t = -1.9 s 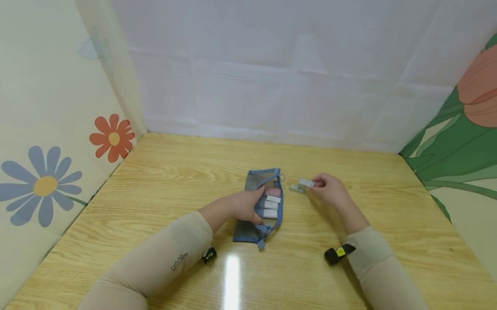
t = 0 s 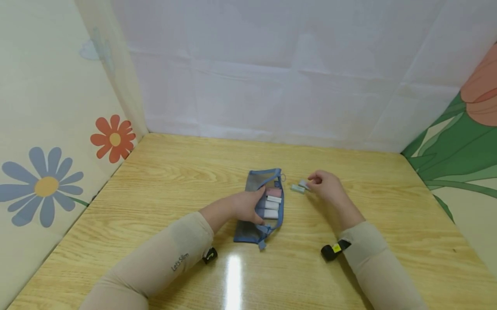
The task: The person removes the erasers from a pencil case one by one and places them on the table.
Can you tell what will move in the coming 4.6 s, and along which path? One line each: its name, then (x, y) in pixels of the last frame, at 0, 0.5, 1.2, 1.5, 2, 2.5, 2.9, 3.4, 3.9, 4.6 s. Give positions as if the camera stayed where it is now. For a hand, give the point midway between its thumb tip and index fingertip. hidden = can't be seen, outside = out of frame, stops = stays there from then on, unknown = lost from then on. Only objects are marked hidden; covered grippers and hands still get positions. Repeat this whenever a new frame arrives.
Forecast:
long white eraser: (271, 214) (271, 214) (271, 214) (271, 214) (271, 214) (270, 216) (271, 215) (272, 212) (273, 210) (281, 200)
right hand: (299, 182) (284, 187) (271, 204) (269, 207) (269, 213) (268, 218) (269, 217) (270, 213) (272, 210) (282, 198)

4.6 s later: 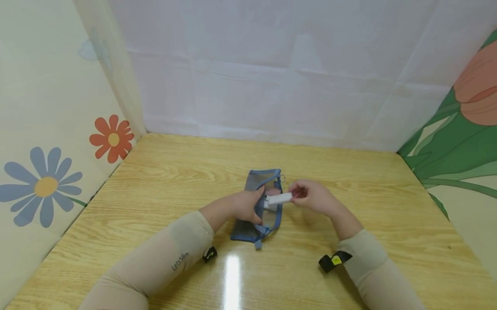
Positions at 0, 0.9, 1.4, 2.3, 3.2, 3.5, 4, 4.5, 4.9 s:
long white eraser: (280, 199) (300, 185) (298, 189) (299, 193) stops
right hand: (281, 197) (300, 186) (300, 189) (302, 194) (301, 191) (293, 191) (282, 198) (280, 199) (275, 201)

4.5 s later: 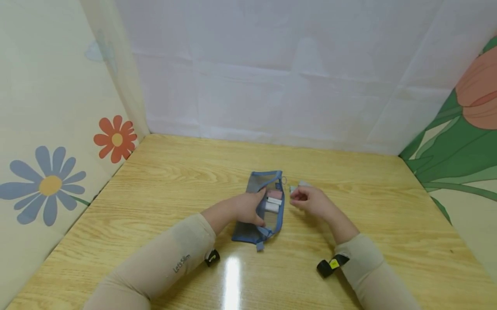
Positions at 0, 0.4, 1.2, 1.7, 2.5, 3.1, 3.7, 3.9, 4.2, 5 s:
long white eraser: (272, 208) (272, 208) (272, 208) (272, 208) (273, 208) (276, 206) (294, 190) (304, 185) (312, 180) (321, 185)
right hand: (282, 200) (277, 202) (270, 209) (268, 208) (268, 211) (274, 207) (294, 192) (304, 187) (313, 184) (319, 188)

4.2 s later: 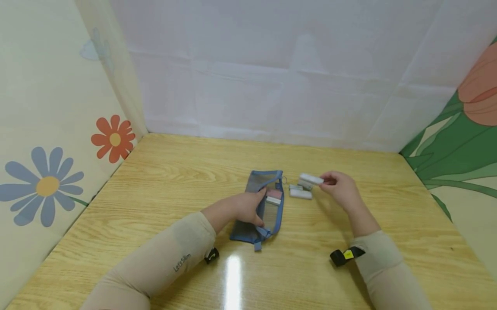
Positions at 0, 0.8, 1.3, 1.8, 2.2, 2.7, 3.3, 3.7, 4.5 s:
long white eraser: (311, 179) (320, 183) (318, 187) stops
right hand: (312, 182) (318, 187) (313, 194) (312, 192) (299, 189) (286, 194) (270, 199) (268, 201) (266, 197)

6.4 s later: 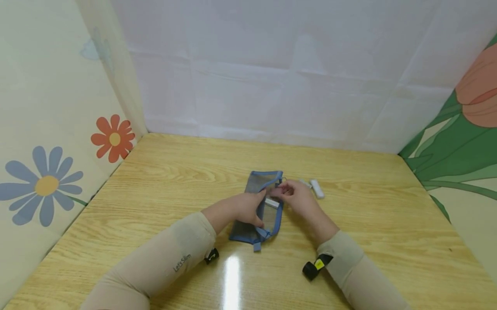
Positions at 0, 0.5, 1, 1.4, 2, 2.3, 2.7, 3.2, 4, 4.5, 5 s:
pink eraser: (276, 192) (290, 187) (301, 196) (299, 201) (298, 202) (298, 202) (298, 202) (297, 203) (294, 203) (294, 203) hidden
right hand: (270, 192) (287, 187) (297, 195) (296, 200) (296, 201) (296, 202) (296, 201) (292, 200) (284, 203) (283, 203) (275, 205)

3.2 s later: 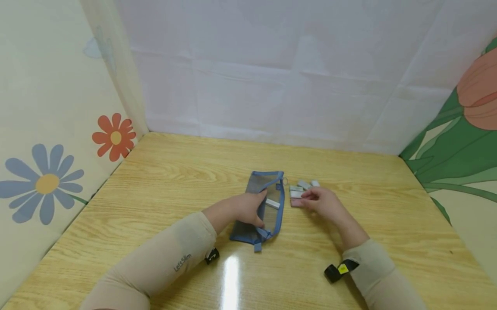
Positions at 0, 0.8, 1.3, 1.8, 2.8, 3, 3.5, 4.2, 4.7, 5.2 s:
thin white eraser: (273, 203) (273, 203) (273, 203) (273, 203) (273, 204) (273, 205) (289, 197) (316, 197) (314, 203) hidden
right hand: (293, 200) (285, 203) (284, 203) (276, 205) (268, 209) (269, 208) (285, 202) (312, 199) (310, 206) unknown

